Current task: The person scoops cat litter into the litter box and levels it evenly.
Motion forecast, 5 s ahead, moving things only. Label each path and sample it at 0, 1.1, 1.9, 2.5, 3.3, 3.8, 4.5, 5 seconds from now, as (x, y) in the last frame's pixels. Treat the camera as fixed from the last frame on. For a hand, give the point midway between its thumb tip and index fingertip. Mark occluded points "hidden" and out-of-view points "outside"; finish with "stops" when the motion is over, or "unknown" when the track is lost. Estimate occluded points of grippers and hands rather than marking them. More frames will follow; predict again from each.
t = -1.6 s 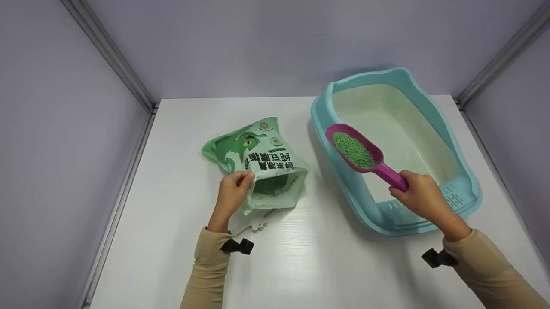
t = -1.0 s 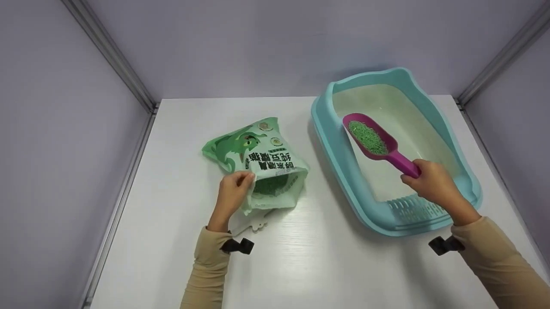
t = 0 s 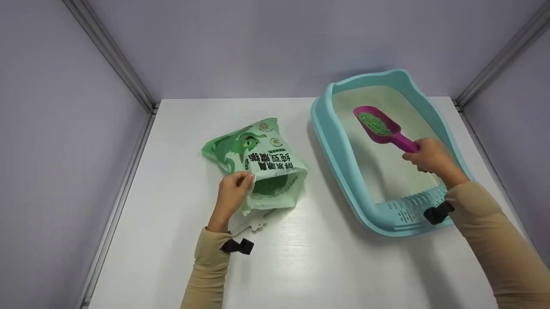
magenta plastic scoop: (383, 129) (373, 138) (374, 140) (384, 139) (398, 146) (399, 153) stops
right hand: (402, 154) (392, 154) (390, 151) (398, 153) (412, 159) (417, 164) (416, 169) (416, 173)

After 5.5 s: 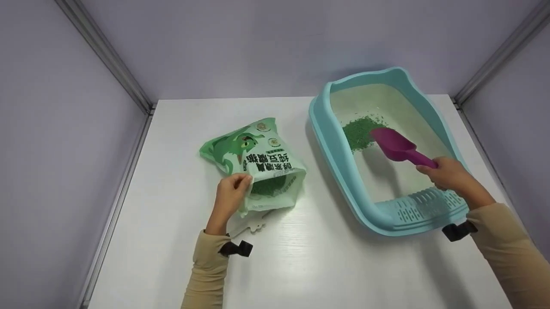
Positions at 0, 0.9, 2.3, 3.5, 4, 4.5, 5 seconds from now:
magenta plastic scoop: (399, 148) (393, 144) (370, 151) (345, 171) (335, 179) (327, 189) (320, 193)
right hand: (418, 170) (418, 171) (402, 181) (383, 198) (373, 204) (365, 210) (357, 212)

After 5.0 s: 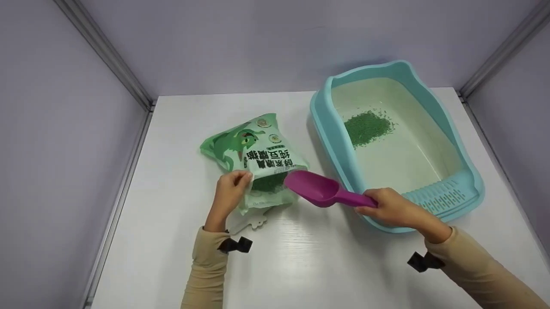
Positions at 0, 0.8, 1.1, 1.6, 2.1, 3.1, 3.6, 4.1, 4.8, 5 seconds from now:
magenta plastic scoop: (321, 190) (312, 193) (309, 196) (305, 198) (304, 197) (298, 193) (295, 190) (288, 189) (284, 186) (283, 184)
right hand: (358, 209) (350, 209) (344, 210) (339, 211) (335, 211) (326, 209) (322, 207) (312, 207) (304, 204) (303, 202)

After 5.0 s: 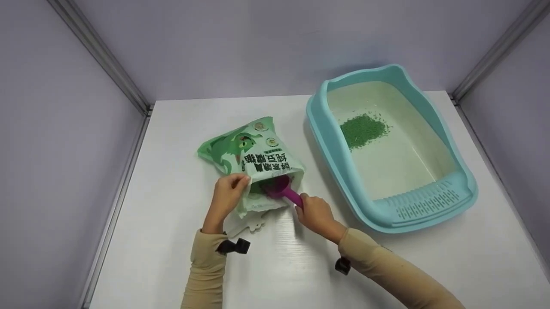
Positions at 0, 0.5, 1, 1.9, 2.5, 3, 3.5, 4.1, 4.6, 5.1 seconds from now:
magenta plastic scoop: (280, 187) (279, 187) (281, 190) (283, 190) (287, 194) (291, 200) (297, 207) (299, 202) (297, 202) (302, 198)
right hand: (301, 205) (298, 205) (303, 212) (306, 214) (313, 220) (322, 225) (330, 231) (336, 227) (338, 227) (341, 223)

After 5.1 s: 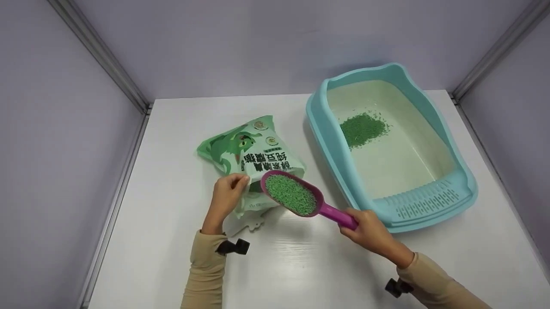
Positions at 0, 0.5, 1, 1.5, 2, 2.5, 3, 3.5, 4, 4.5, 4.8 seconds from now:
magenta plastic scoop: (302, 197) (309, 194) (319, 185) (334, 177) (342, 172) (359, 163) (373, 157) (385, 150) (391, 150) (392, 153) (391, 155)
right hand: (341, 223) (350, 219) (360, 214) (372, 208) (379, 203) (392, 197) (406, 192) (419, 185) stops

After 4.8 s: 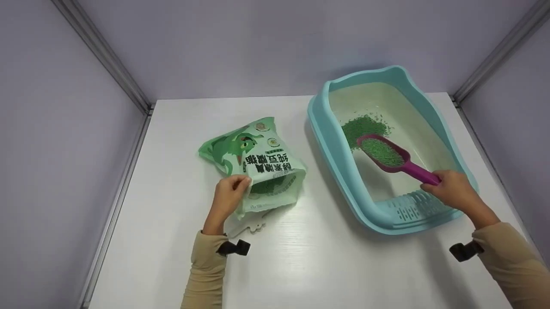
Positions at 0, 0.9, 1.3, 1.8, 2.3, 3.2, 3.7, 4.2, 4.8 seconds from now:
magenta plastic scoop: (392, 157) (388, 162) (387, 162) (401, 155) (400, 153) (398, 165) (404, 171) (410, 170) (413, 170)
right hand: (423, 184) (416, 183) (414, 179) (427, 171) (425, 168) (428, 180) (434, 186) (441, 186) (444, 186)

